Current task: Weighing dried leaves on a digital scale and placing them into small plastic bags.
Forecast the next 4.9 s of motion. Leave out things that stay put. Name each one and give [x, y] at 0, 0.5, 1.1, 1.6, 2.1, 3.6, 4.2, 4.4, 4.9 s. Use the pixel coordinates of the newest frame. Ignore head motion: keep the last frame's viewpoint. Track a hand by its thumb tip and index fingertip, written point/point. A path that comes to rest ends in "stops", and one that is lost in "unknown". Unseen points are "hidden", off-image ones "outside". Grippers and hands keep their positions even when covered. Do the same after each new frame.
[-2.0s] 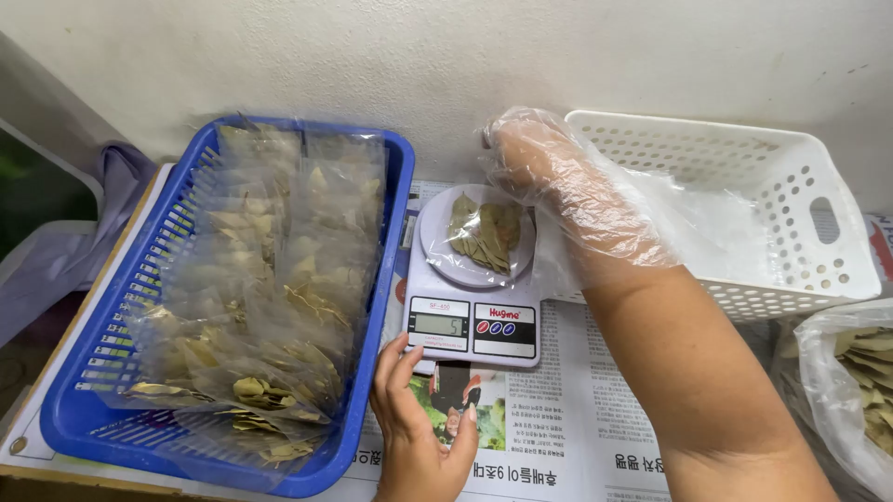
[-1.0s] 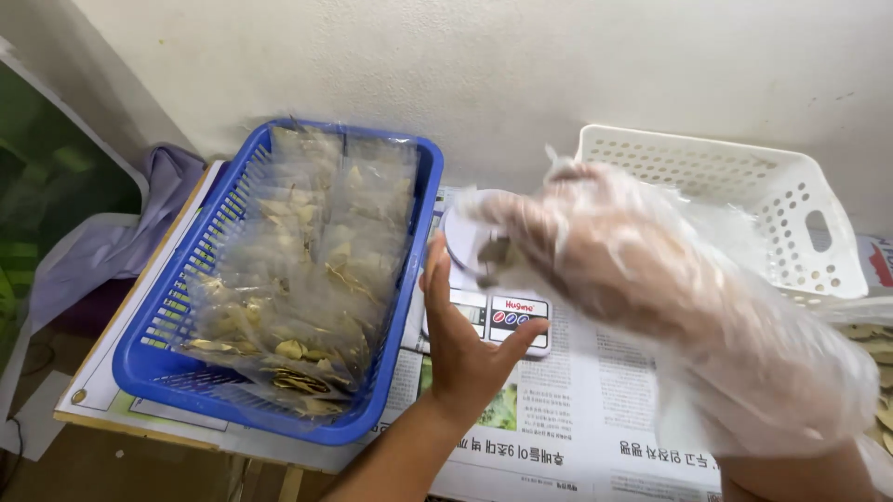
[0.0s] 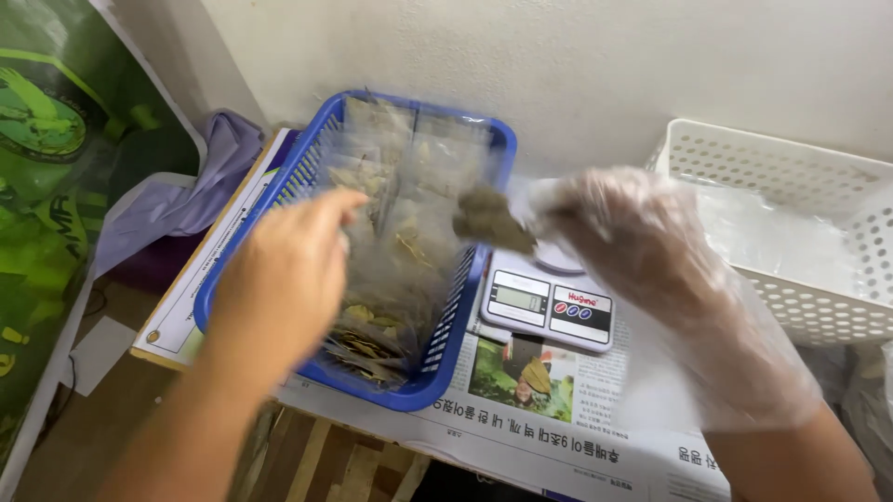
small plastic bag of dried leaves: [494, 220] [462, 203] [489, 179] [338, 152] [343, 187] hidden hidden hidden hidden
left hand: [334, 238]/[360, 201] [391, 223]/[398, 158] [319, 195]/[360, 187] [280, 247]/[322, 257] [270, 262]/[323, 219] [601, 341]/[645, 315] [677, 248]/[704, 220] [674, 230]/[678, 242] [693, 245]/[695, 194]
right hand: [548, 190]/[569, 242] [509, 195]/[506, 190] [552, 196]/[550, 172] [374, 128]/[382, 169] [362, 196]/[364, 196] outside [777, 378]/[784, 413] [736, 418]/[745, 396] [767, 401]/[761, 374]

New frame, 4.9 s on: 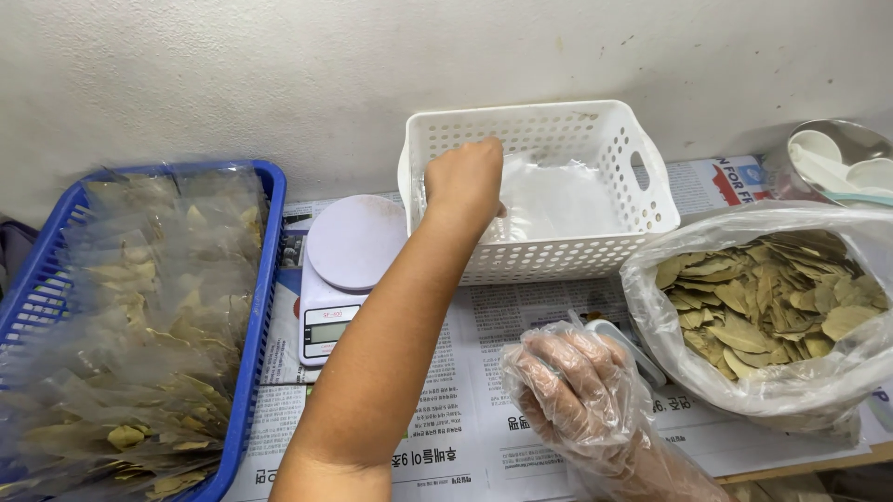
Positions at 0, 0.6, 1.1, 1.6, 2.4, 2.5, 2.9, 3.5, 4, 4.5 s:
small clear plastic bag: [505, 195] [503, 98] [548, 326] [544, 362] [526, 337] [530, 334] [529, 332] [538, 331] [555, 333] [548, 344]
left hand: [501, 219]/[487, 170] [500, 116]/[503, 120] [548, 295]/[534, 283] [532, 388]/[523, 377] [486, 334]/[481, 346] [487, 334]/[482, 349] [488, 334]/[484, 348] [502, 335]/[495, 341] [538, 340]/[521, 348] [497, 333]/[536, 351]
right hand: [521, 382]/[514, 355] [527, 353]/[528, 321] [594, 365]/[573, 309] [590, 379]/[588, 404] [736, 308]/[745, 297] [849, 280]/[823, 286] outside/[884, 250] [710, 300]/[714, 276] [632, 340]/[625, 324] [594, 387]/[564, 363]

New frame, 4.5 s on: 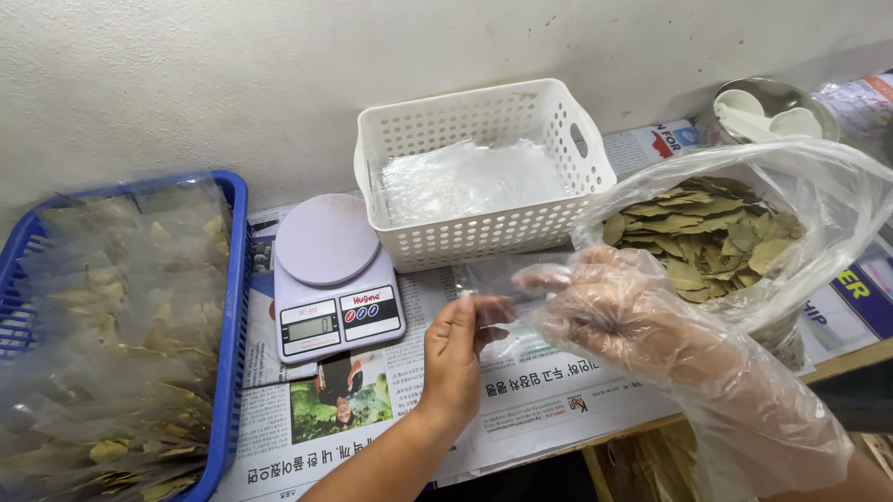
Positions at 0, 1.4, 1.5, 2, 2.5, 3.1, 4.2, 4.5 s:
small clear plastic bag: [511, 300] [525, 295] [523, 293] [538, 290] [572, 296] [585, 285] [616, 281] [615, 281]
handful of dried bay leaves: hidden hidden hidden [708, 230] [740, 225] [699, 196] [710, 194] [703, 191]
left hand: [465, 298]/[502, 311] [529, 335]/[509, 262] [528, 335]/[509, 262] [550, 337]/[519, 262] [585, 336]/[549, 249] [601, 325]/[562, 230] [626, 326]/[590, 223] [631, 329]/[586, 216]
right hand: [553, 329]/[525, 313] [660, 217]/[681, 188] [666, 207]/[676, 181] [699, 203]/[728, 172] [816, 317]/[784, 219] [740, 185]/[749, 171] [771, 173]/[776, 184] [746, 182]/[756, 192]

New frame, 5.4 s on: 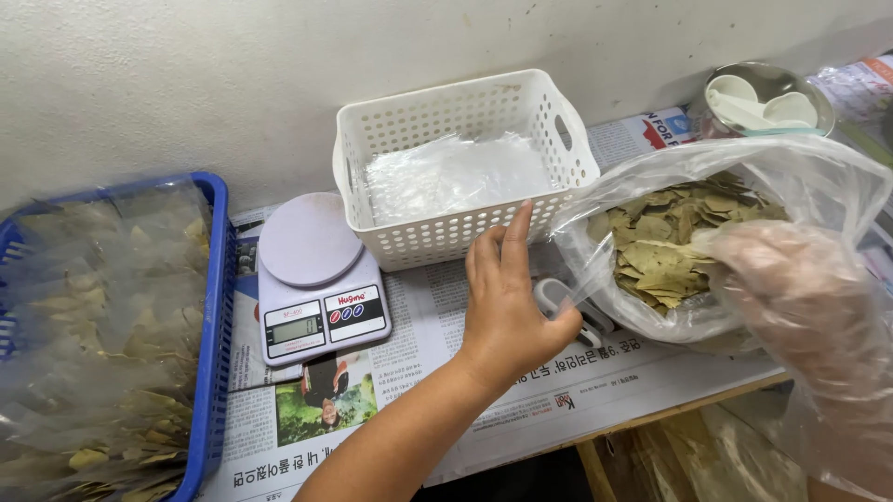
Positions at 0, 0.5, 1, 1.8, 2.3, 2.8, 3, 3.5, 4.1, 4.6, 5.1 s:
small clear plastic bag: [558, 272] [538, 281] [557, 341] [523, 324] [515, 323] [519, 314] [515, 306] [519, 295] [533, 295] [545, 286] [558, 271]
handful of dried bay leaves: hidden hidden hidden hidden hidden hidden hidden hidden [688, 215] [637, 215] [609, 223]
left hand: [566, 305]/[526, 208] [551, 304]/[504, 225] [551, 341]/[545, 298] [473, 294]/[503, 316] [481, 307]/[491, 248] [543, 346]/[514, 267] [523, 328]/[507, 254] [518, 319]/[496, 241] [542, 330]/[510, 236] [549, 313]/[514, 223] [568, 296]/[519, 211]
right hand: [709, 266]/[711, 238] [577, 279]/[581, 245] [578, 295]/[566, 263] [573, 334]/[632, 258] [538, 350]/[530, 338] [531, 356]/[512, 329] [607, 314]/[595, 280] [652, 290]/[666, 236] [675, 219]/[685, 221] [640, 229]/[660, 204] [591, 239]/[624, 202]

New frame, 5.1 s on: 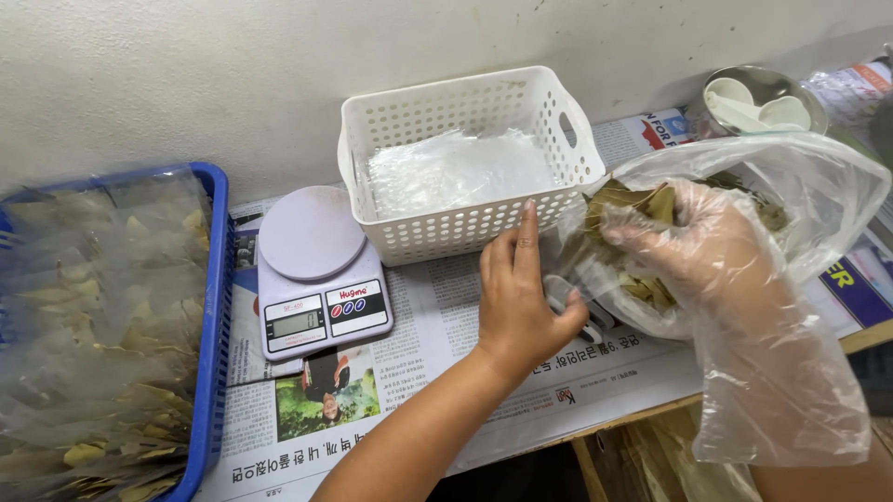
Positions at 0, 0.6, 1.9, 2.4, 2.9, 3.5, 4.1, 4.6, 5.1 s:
small clear plastic bag: [564, 268] [571, 268] [553, 280] [546, 282] [519, 296] [546, 295] [518, 303] [509, 292] [509, 292]
handful of dried bay leaves: [617, 220] [591, 251] [551, 280] [544, 282] [518, 297] [543, 299] [508, 306] [504, 294] [505, 293]
left hand: [573, 294]/[526, 207] [587, 296]/[528, 202] [588, 322]/[517, 215] [556, 318]/[508, 218] [537, 329]/[477, 234] [505, 288]/[518, 280] [537, 331]/[541, 304] [518, 304]/[514, 277] [512, 306]/[508, 281]
right hand: [600, 236]/[631, 201] [607, 230]/[624, 198] [604, 330]/[563, 308] [622, 323]/[604, 302] [580, 308]/[586, 293] [580, 257]/[557, 245] [554, 303]/[535, 273] [663, 238]/[654, 239] [612, 260]/[606, 221]

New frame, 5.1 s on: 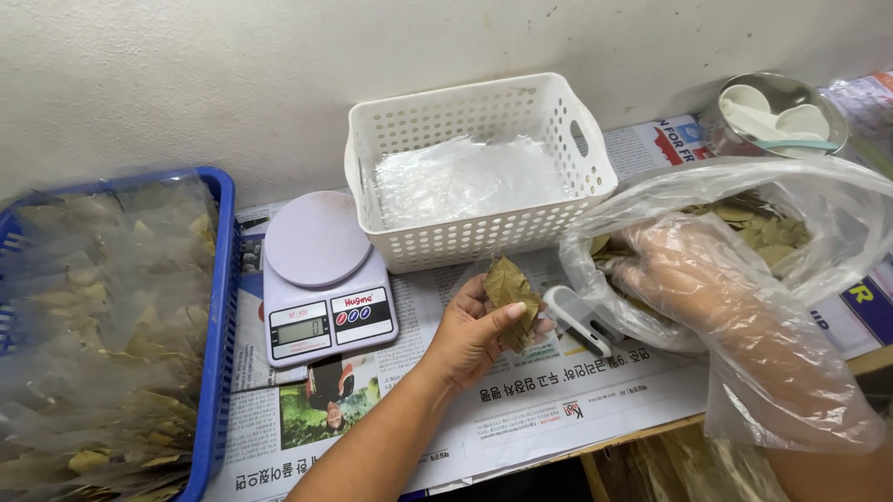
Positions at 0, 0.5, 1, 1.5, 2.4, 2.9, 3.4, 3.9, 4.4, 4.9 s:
small clear plastic bag: [516, 297] [522, 302] [533, 310] [535, 312] [536, 316] [545, 316] [546, 310] [538, 299] stops
handful of dried bay leaves: [512, 298] [518, 305] [529, 314] [531, 316] [532, 318] [541, 319] [531, 308] [519, 301] stops
small bunch of dried bay leaves: hidden hidden [684, 224] [679, 231] [675, 256] [608, 279] [581, 303] [566, 300] [560, 296] [566, 305]
pinch of dried bay leaves: hidden hidden hidden hidden hidden hidden hidden hidden [680, 223] [716, 219]
left hand: [519, 312]/[515, 286] [526, 318]/[526, 294] [539, 328]/[540, 303] [537, 326]/[541, 302] [534, 330]/[544, 306] [539, 329]/[546, 302] [541, 328]/[538, 286] [534, 325]/[529, 293] [530, 319]/[522, 296] [532, 322]/[526, 302]
right hand: [620, 267]/[615, 227] [655, 266]/[678, 199] [692, 236]/[680, 217] [701, 243]/[698, 231] [740, 241]/[735, 234] [610, 278]/[616, 255] [603, 258]/[611, 265] [624, 275]/[628, 213] [692, 227]/[696, 211] [746, 243]/[744, 232]

